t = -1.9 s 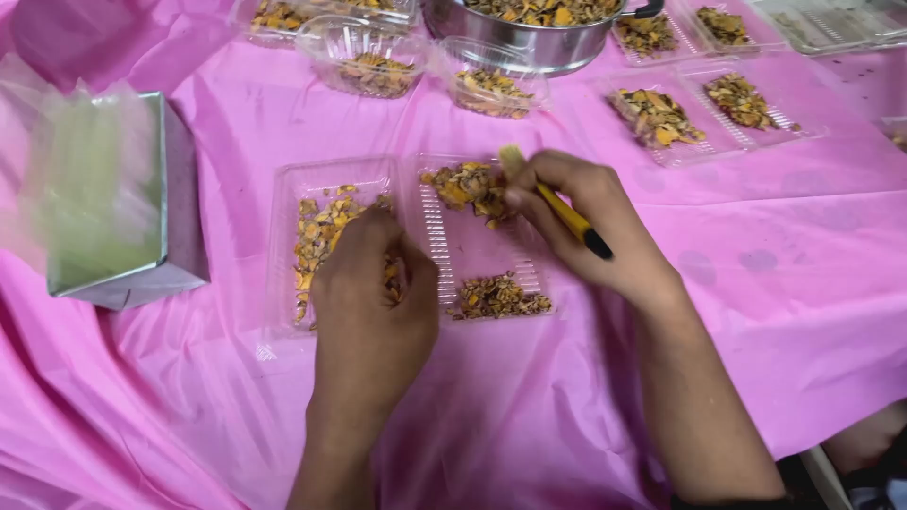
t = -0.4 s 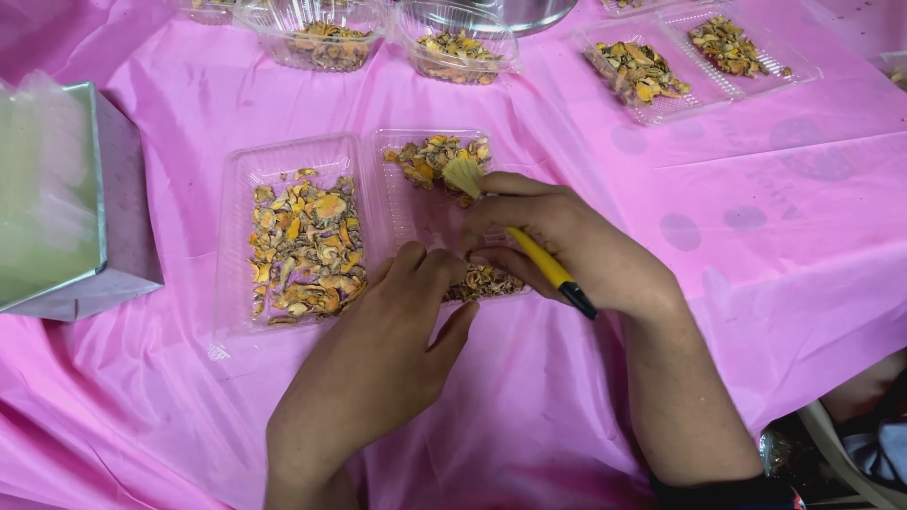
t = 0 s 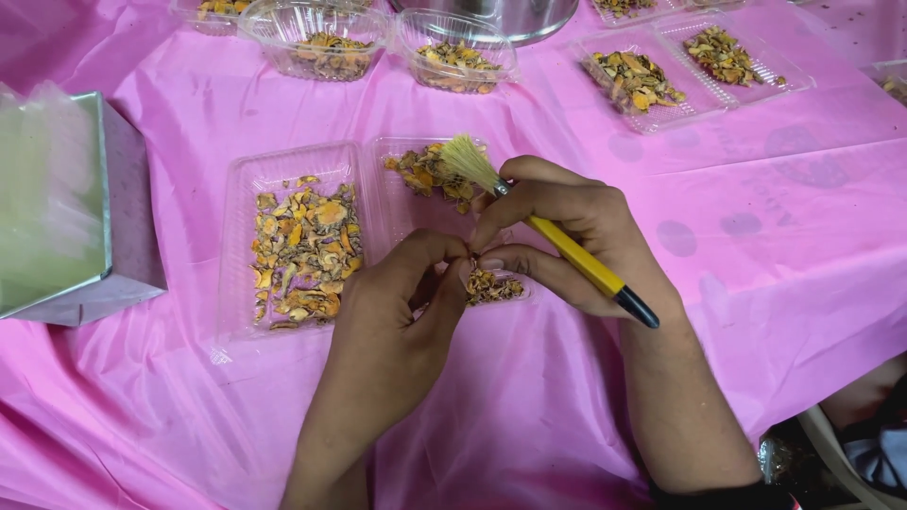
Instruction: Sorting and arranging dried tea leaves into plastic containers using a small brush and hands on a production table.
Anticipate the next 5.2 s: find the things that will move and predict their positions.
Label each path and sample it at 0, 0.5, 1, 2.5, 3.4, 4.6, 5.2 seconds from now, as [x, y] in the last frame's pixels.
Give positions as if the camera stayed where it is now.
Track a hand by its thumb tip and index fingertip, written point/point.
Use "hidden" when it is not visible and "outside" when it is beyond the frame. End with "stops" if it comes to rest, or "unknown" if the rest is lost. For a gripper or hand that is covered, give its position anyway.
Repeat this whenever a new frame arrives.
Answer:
yellow-handled brush with black tip: [548, 231] [544, 244] [604, 290] [647, 305] [558, 277] [586, 231] [513, 254]
small dried yellow-brown tea piece: [472, 259] [454, 260] [447, 256] [460, 255] [479, 253] hidden hidden
left hand: [461, 270]/[468, 279] [447, 267]/[453, 287] [441, 262]/[436, 289] [448, 255]/[451, 278] [467, 257]/[481, 277] [423, 258]/[419, 277] [415, 256]/[415, 283]
right hand: [479, 254]/[474, 238] [469, 252]/[463, 223] [535, 264]/[530, 237] [567, 274]/[593, 204] [485, 268]/[491, 246] [519, 250]/[505, 249] [458, 279]/[441, 270]

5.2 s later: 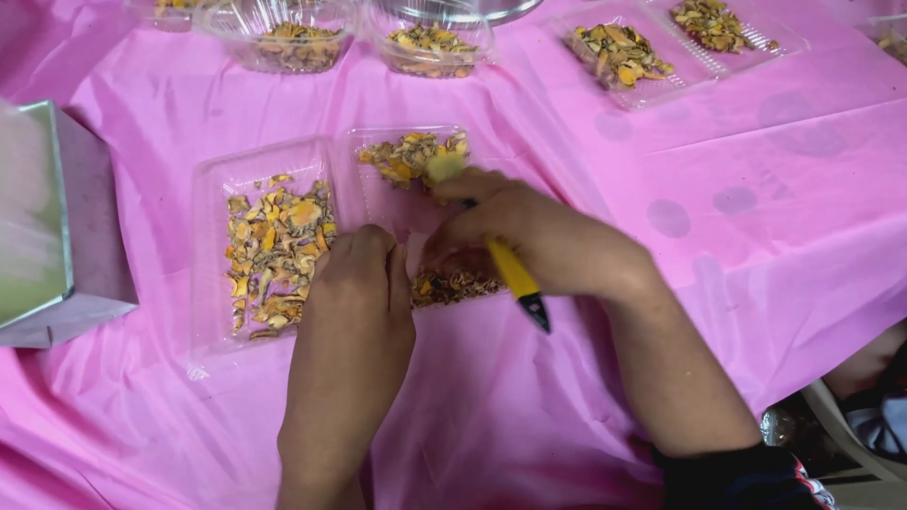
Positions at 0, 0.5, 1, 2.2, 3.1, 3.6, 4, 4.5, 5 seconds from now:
yellow-handled brush with black tip: [495, 246] [548, 249] [547, 245] [547, 239] [537, 250] [603, 310] [567, 321] [582, 269] [537, 277]
small dried yellow-brown tea piece: hidden hidden hidden [449, 246] [449, 250] [421, 234] [416, 239] [422, 240] [441, 264]
left hand: [393, 255]/[395, 283] [361, 252]/[364, 266] [369, 244]/[365, 265] [442, 261]/[451, 262] [449, 265]/[456, 267] [418, 254]/[410, 275] [414, 259]/[409, 271] [424, 261]/[412, 285] [429, 277]/[433, 300]
right hand: [439, 277]/[421, 268] [494, 286]/[480, 285] [491, 285]/[488, 285] [457, 229]/[451, 229] [447, 231]/[452, 231] [510, 266]/[512, 223] [484, 287]/[484, 299] [512, 235]/[495, 226] [455, 279]/[448, 263]

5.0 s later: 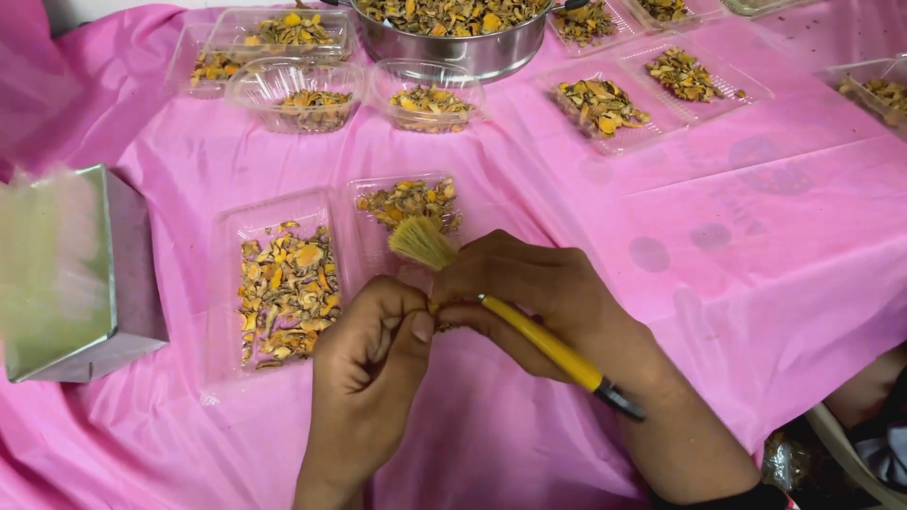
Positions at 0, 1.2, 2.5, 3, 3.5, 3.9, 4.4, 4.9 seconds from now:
yellow-handled brush with black tip: [513, 317] [626, 303] [510, 277] [500, 193] [532, 278] [520, 285] [517, 299] [567, 339]
small dried yellow-brown tea piece: [432, 306] [435, 248] [434, 271] hidden hidden hidden hidden hidden
left hand: [424, 318]/[427, 338] [428, 265]/[426, 303] [428, 281]/[435, 300] [382, 273]/[393, 289] [393, 289]/[389, 315] [395, 291]/[403, 294] [428, 292]/[435, 314] [429, 290]/[433, 322]
right hand: [443, 320]/[437, 307] [560, 279]/[540, 244] [451, 266]/[430, 248] [440, 186]/[449, 190] [478, 294]/[473, 305] [486, 300]/[484, 310] [452, 288]/[449, 276] [500, 301]/[487, 235]

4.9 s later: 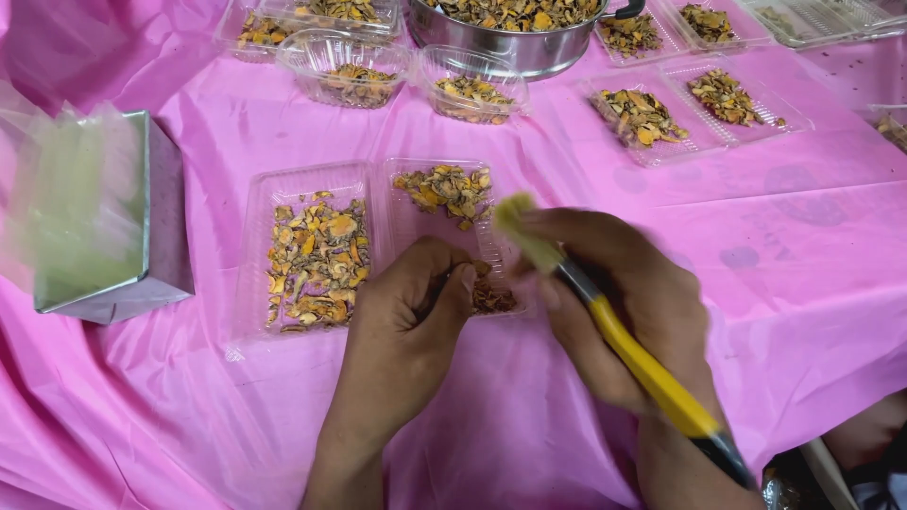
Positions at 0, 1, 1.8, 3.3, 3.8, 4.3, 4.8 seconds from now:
yellow-handled brush with black tip: [612, 329] [609, 346] [562, 298] [646, 306] [655, 321] [653, 313] [569, 302]
small dried yellow-brown tea piece: [480, 268] [462, 255] [482, 274] [465, 267] [467, 269] [470, 271] [481, 282]
left hand: [467, 269]/[468, 301] [455, 267]/[459, 279] [470, 280]/[481, 272] [459, 281]/[456, 293] [480, 301]/[481, 294] [454, 274]/[458, 304] [468, 286]/[467, 312]
right hand: [548, 283]/[540, 218] [541, 292]/[541, 286] [494, 278]/[476, 262] [571, 281]/[570, 232] [569, 300]/[534, 281] [580, 277]/[559, 256] [501, 292]/[492, 259]

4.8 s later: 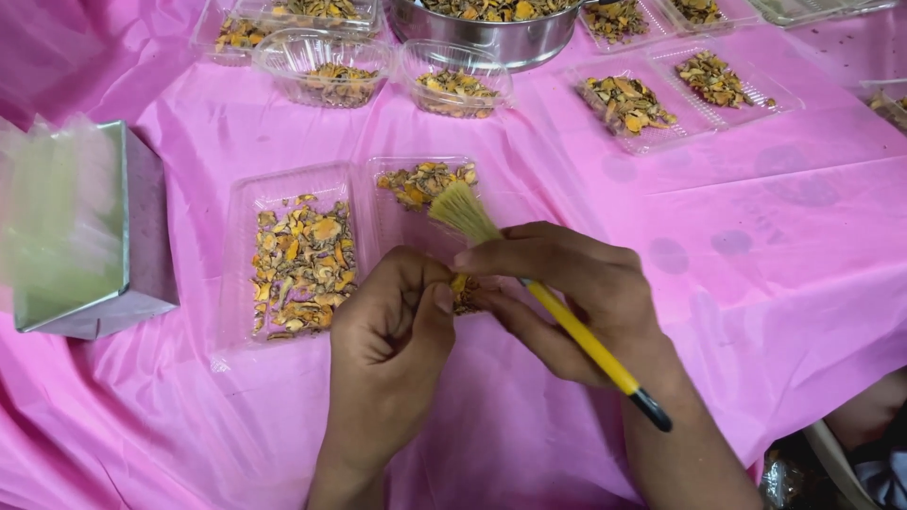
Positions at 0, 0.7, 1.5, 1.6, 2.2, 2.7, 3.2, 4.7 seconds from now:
yellow-handled brush with black tip: [548, 300] [554, 314] [580, 262] [524, 266] [446, 161] [495, 221] [514, 272] [553, 261]
small dried yellow-brown tea piece: [459, 285] [467, 282] [438, 255] [449, 254] hidden hidden hidden hidden
left hand: [448, 289]/[447, 315] [462, 300]/[459, 296] [437, 273]/[432, 273] [448, 276]/[452, 268] [403, 260]/[384, 237] [373, 267]/[382, 285] [374, 264]/[379, 280] [466, 286]/[470, 294]
right hand: [479, 294]/[468, 261] [491, 285]/[479, 264] [510, 233]/[494, 217] [461, 251]/[447, 244] [383, 152]/[405, 172] [478, 222]/[431, 239] [465, 282]/[446, 283] [479, 282]/[476, 277]

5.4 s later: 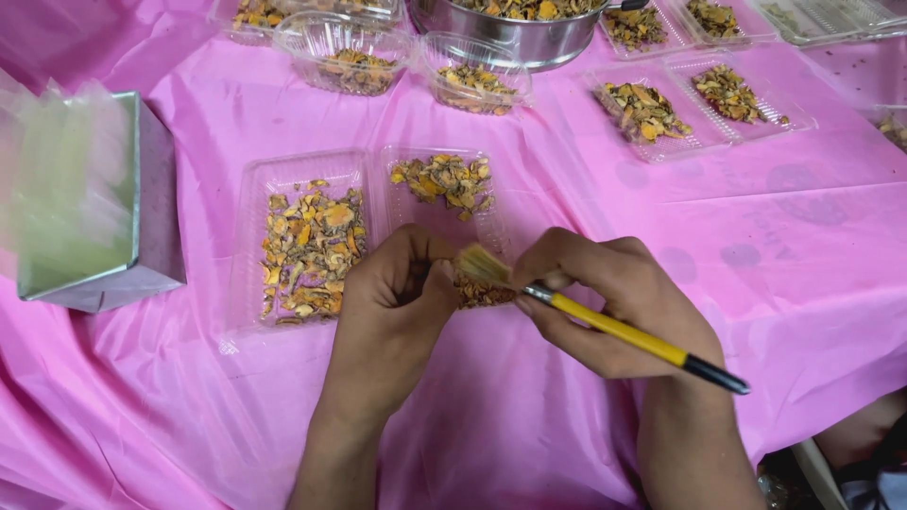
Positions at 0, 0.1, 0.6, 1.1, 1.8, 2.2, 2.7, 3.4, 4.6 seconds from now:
yellow-handled brush with black tip: [592, 319] [608, 308] [571, 320] [592, 304] [572, 298] [621, 299] [596, 353] [582, 305] [590, 364]
small dried yellow-brown tea piece: [456, 265] [452, 262] [441, 264] [451, 265] [482, 283] [469, 266] [472, 267] [476, 268] [457, 260]
left hand: [446, 271]/[450, 286] [437, 270]/[438, 286] [443, 268]/[459, 274] [441, 267]/[441, 291] [473, 293]/[482, 285] [455, 280]/[457, 297] [455, 285]/[462, 292] [466, 278]/[472, 281] [451, 267]/[461, 280]
right hand: [525, 292]/[519, 284] [541, 284]/[542, 265] [508, 298]/[498, 288] [529, 273]/[507, 276] [494, 277]/[485, 285] [555, 266]/[549, 233] [523, 318]/[516, 295] [497, 276]/[487, 285] [526, 316]/[511, 314]

